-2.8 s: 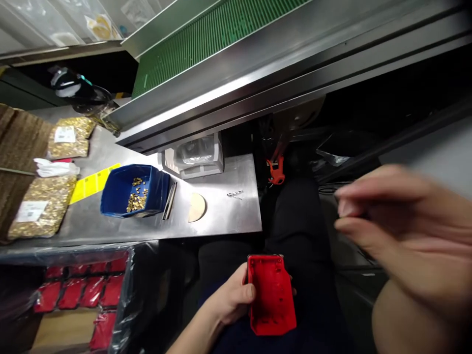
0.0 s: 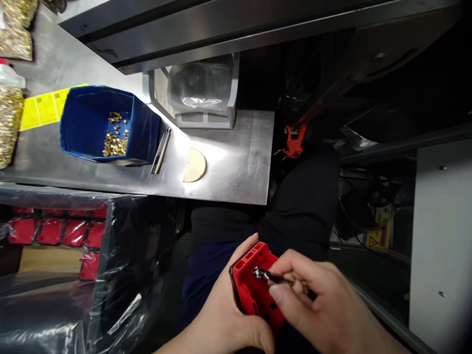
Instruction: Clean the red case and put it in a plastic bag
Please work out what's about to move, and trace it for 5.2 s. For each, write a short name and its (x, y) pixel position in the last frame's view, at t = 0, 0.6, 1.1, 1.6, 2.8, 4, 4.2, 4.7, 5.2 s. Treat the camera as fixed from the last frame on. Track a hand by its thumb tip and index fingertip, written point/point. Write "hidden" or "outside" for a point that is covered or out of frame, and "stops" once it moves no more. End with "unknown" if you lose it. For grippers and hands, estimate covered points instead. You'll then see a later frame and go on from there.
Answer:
red and black plastic case: (258, 290) (256, 286) (265, 304) (269, 306) (236, 293) (253, 248) (256, 250) (261, 257) (245, 249)
metal nail clipper: (271, 277) (256, 280) (263, 275) (257, 272) (230, 161) stops
left hand: outside/(254, 239) outside/(253, 237) (265, 339)/(260, 239) (267, 343)/(269, 246) (223, 311)/(241, 236) (257, 259)/(253, 211) (257, 255)/(260, 223) (255, 249)/(269, 236) (238, 225)/(255, 222)
right hand: (276, 289)/(274, 288) (264, 292)/(260, 297) (280, 291)/(268, 276) (279, 289)/(264, 276) (230, 170)/(235, 157) (252, 277)/(252, 274) (253, 276)/(253, 277) (265, 264)/(265, 278) (254, 276)/(252, 266)

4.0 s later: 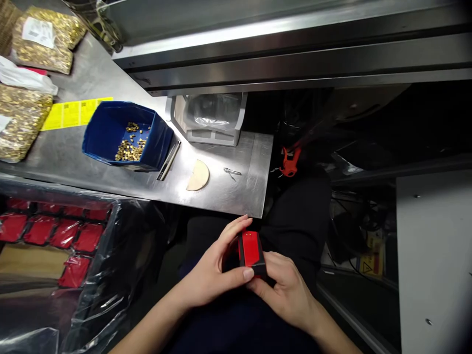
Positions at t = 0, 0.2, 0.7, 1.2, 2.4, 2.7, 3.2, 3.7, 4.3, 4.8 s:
red and black plastic case: (249, 256) (252, 258) (255, 265) (241, 257) (247, 249) (247, 250) (252, 263) (260, 258) (217, 275) (196, 280)
left hand: (252, 265)/(251, 221) (253, 262)/(257, 232) (251, 256)/(264, 246) (236, 234)/(252, 233) (247, 234)/(251, 221) (246, 234)/(250, 219) (252, 248)/(257, 229) (255, 261)/(247, 222) (206, 242)/(226, 237) (182, 248)/(207, 241)
right hand: (246, 284)/(246, 282) (248, 283)/(247, 285) (259, 271)/(258, 287) (248, 283)/(246, 276) (254, 244)/(242, 240) (255, 247)/(245, 248) (261, 233)/(266, 260) (277, 232)/(266, 237) (241, 239)/(239, 257) (187, 179)/(203, 166)

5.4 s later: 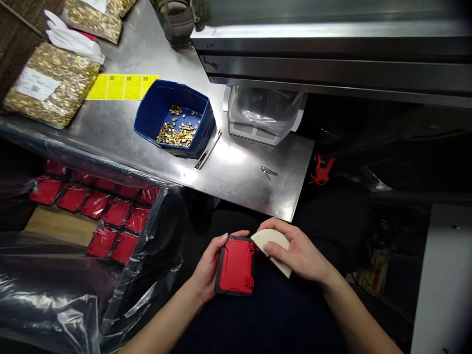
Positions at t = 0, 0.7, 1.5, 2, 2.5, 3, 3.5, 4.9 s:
red and black plastic case: (236, 265) (238, 270) (239, 272) (241, 275) (248, 288) (253, 284) (260, 292) (257, 286)
cream half-round cleaning pad: (273, 249) (271, 263) (275, 266) (278, 267) (290, 273) (300, 280) (291, 300) (278, 291)
left hand: (229, 235)/(247, 234) (232, 252)/(237, 236) (231, 253)/(236, 238) (223, 234)/(234, 233) (238, 237)/(261, 235) (244, 234)/(264, 245) (254, 244)/(269, 253) (260, 241)/(272, 257)
right hand: (262, 241)/(258, 232) (259, 263)/(257, 259) (263, 267)/(261, 262) (267, 270)/(264, 263) (282, 278)/(273, 271) (296, 288)/(293, 277) (286, 299)/(295, 302) (279, 299)/(290, 306)

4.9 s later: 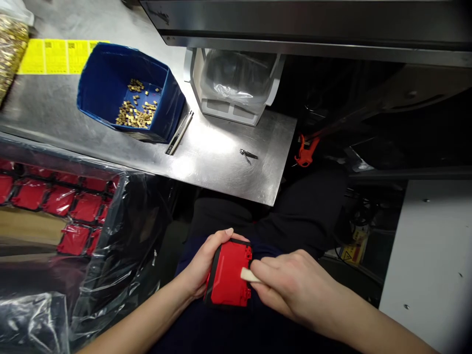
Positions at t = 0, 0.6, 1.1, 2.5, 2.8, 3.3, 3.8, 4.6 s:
red and black plastic case: (229, 273) (228, 273) (230, 273) (225, 269) (227, 271) (229, 275) (230, 280) (210, 263)
cream half-round cleaning pad: (250, 276) (248, 275) (243, 270) (247, 269) (246, 280) (242, 267) (234, 281) (215, 164)
left hand: (234, 228)/(247, 244) (233, 229)/(245, 243) (233, 230)/(245, 245) (231, 229)/(246, 237) (233, 228)/(248, 237) (233, 233)/(248, 241) (232, 236)/(245, 243) (190, 222)/(219, 226)
right hand: (250, 285)/(261, 290) (248, 281)/(257, 287) (249, 281)/(260, 288) (253, 274)/(258, 274) (252, 281)/(258, 283) (250, 281)/(257, 281) (242, 287)/(248, 285) (231, 167)/(232, 155)

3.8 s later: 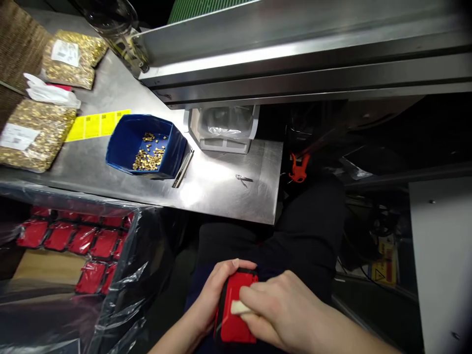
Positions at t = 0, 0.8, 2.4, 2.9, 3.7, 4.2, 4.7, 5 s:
red and black plastic case: (237, 307) (217, 291) (210, 272) (216, 294) (230, 259) (218, 267) (234, 268) (231, 274)
cream half-round cleaning pad: (240, 308) (215, 190) stops
orange air blow gun: (299, 168) (299, 168) hidden (275, 251) (257, 254) (299, 180) (292, 173) (295, 172)
left hand: (236, 259)/(250, 266) (197, 249)/(224, 251) (204, 261)/(214, 237) (216, 325)/(232, 254) (229, 274)/(234, 229) (203, 260)/(221, 234) (228, 255)/(236, 241) (234, 260)/(238, 250)
right hand: (248, 313)/(255, 311) (229, 194)/(230, 183) unknown

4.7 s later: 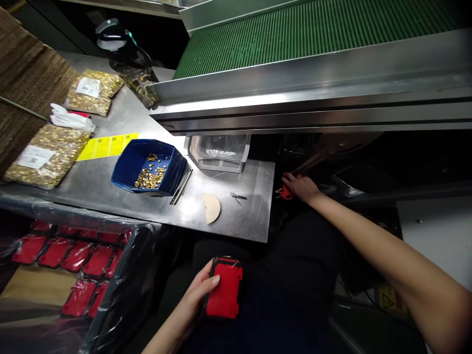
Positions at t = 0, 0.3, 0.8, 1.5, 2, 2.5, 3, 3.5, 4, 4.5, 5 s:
red and black plastic case: (224, 288) (221, 295) (253, 239) (251, 218) (251, 218) (251, 218) (251, 218) (251, 218) (251, 218) (255, 228) (254, 285)
small clear plastic bag: hidden hidden hidden hidden hidden (223, 154) (245, 227) (243, 253) (226, 287) (232, 278) (239, 258)
left hand: (220, 275)/(229, 260) (225, 280)/(230, 269) (254, 230)/(249, 217) (234, 156)/(231, 158) (225, 148)/(224, 147) (223, 149)/(224, 151) (251, 223)/(234, 230) (234, 241)/(232, 236) (216, 282)/(210, 284) (222, 266)/(214, 279) (240, 269)/(236, 280)
right hand: (290, 184)/(284, 179) (297, 185)/(287, 178) (309, 201)/(306, 199) (312, 199)/(306, 199) (311, 197)/(305, 198) (308, 197)/(302, 198) (242, 241)/(253, 238) (255, 257)/(264, 263) (233, 284)/(236, 267) (257, 239)/(254, 242) (265, 309)/(259, 303)

